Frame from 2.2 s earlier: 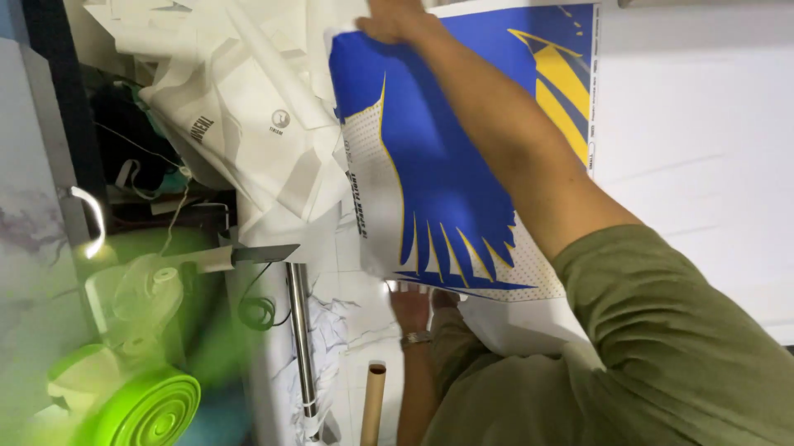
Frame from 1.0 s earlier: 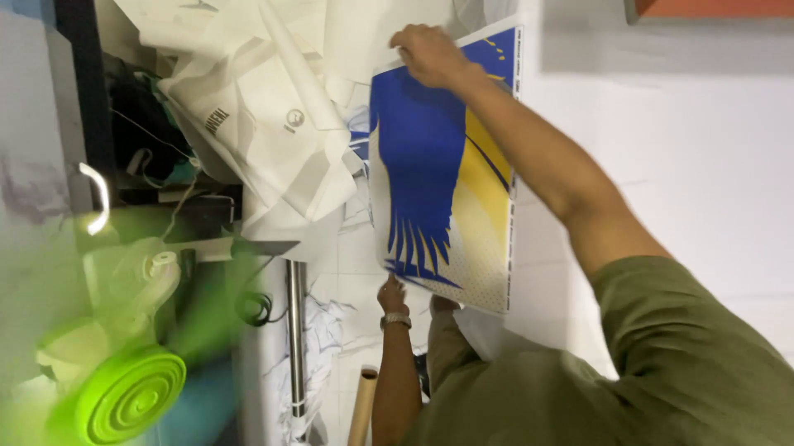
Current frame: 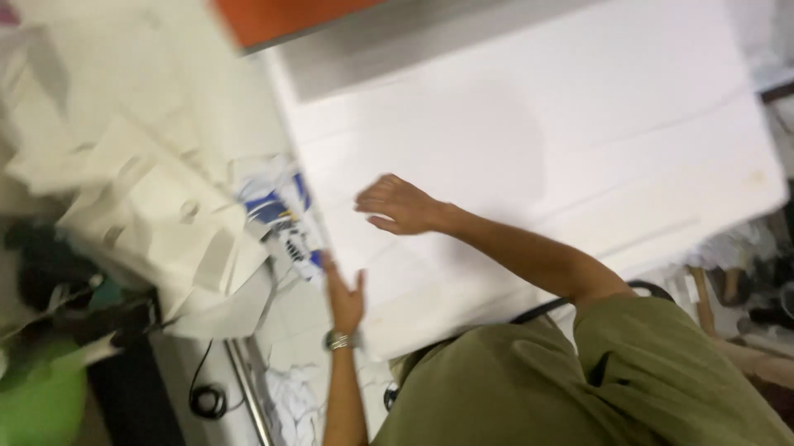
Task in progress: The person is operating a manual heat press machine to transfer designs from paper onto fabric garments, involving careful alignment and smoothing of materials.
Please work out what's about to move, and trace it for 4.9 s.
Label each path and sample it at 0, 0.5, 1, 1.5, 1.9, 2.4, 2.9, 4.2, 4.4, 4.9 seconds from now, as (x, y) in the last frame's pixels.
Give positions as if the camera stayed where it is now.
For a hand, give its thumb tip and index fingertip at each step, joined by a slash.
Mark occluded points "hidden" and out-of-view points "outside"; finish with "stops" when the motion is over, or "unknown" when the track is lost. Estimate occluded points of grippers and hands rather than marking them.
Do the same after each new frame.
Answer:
plain white fabric: (521, 136) (494, 129) (505, 121) (529, 113) (541, 125) (540, 122) (542, 133) (590, 143) (549, 165) hidden
left hand: (362, 272)/(328, 252) (585, 246)/(571, 218) (647, 193)/(646, 186) (643, 182)/(637, 184) (656, 189)/(647, 184) (655, 197)/(648, 199) (597, 252)/(569, 231) (481, 261)/(469, 255) (479, 297)/(472, 294) outside
right hand: (367, 220)/(356, 209) (774, 125)/(772, 128) (778, 108)/(768, 112) (791, 115)/outside outside outside (792, 151)/(787, 137) (573, 267)/(570, 255) (548, 310)/(548, 307) outside

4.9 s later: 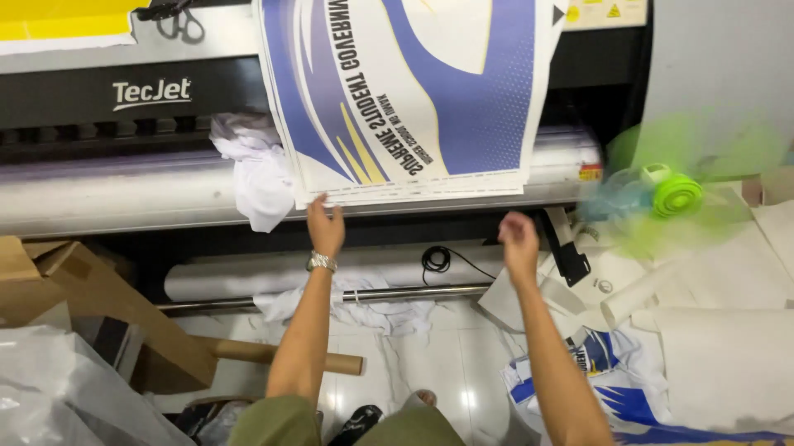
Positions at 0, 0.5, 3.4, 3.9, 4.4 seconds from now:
blue printed transfer paper with lettering: (409, 81) (417, 60) outside outside outside
left hand: (337, 208)/(326, 195) (322, 184)/(308, 176) outside outside outside
right hand: (505, 226)/(508, 216) (510, 168)/(530, 160) unknown

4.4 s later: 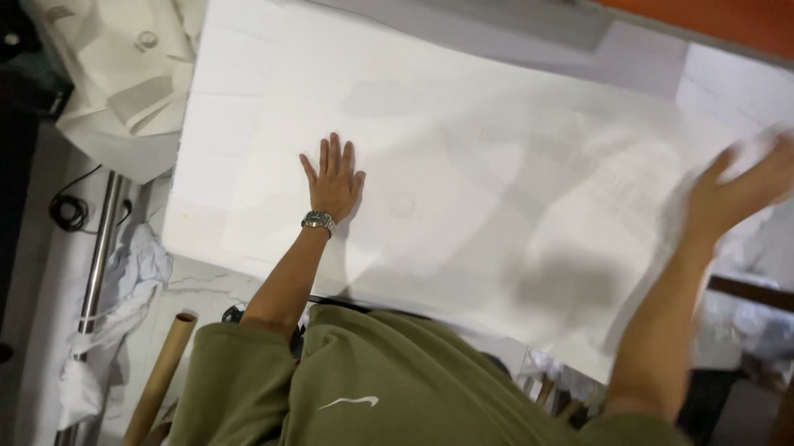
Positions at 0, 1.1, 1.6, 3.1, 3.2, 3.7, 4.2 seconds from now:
blue printed transfer paper with lettering: (471, 192) (369, 153) (365, 150) (360, 173) (363, 174) (362, 173) (366, 164)
left hand: (361, 171)/(349, 142) (245, 56)/(232, 25) (238, 85)/(213, 54) (212, 171)/(181, 150) (211, 174)/(182, 152) (214, 179)/(182, 158) (205, 141)/(180, 117)
right hand: (737, 149)/(785, 140) (386, 180)/(393, 153) (410, 178)/(412, 149) (479, 270)/(507, 263) (479, 276)/(506, 269) (471, 263)/(491, 245) (471, 230)/(488, 209)

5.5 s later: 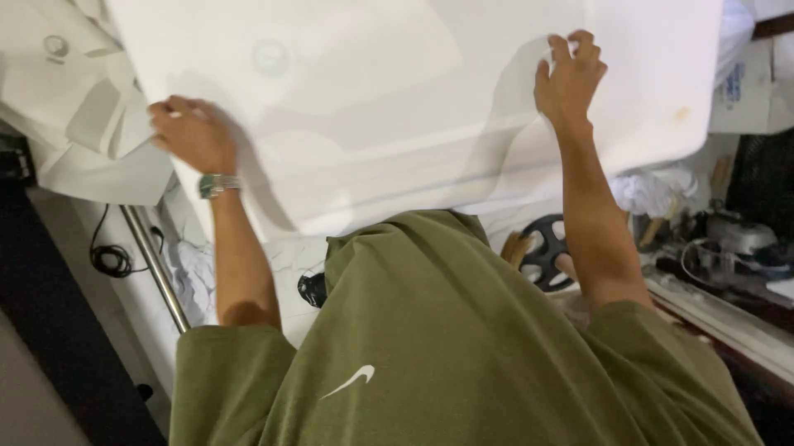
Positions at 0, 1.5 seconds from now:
plain white fabric: (658, 43) (659, 25)
blue printed transfer paper with lettering: (372, 68) (369, 42)
white padded heat press platen: (428, 74) (420, 38)
left hand: (191, 104)/(183, 105) (203, 128)/(143, 112)
right hand: (547, 61)/(549, 41) (587, 107)/(606, 87)

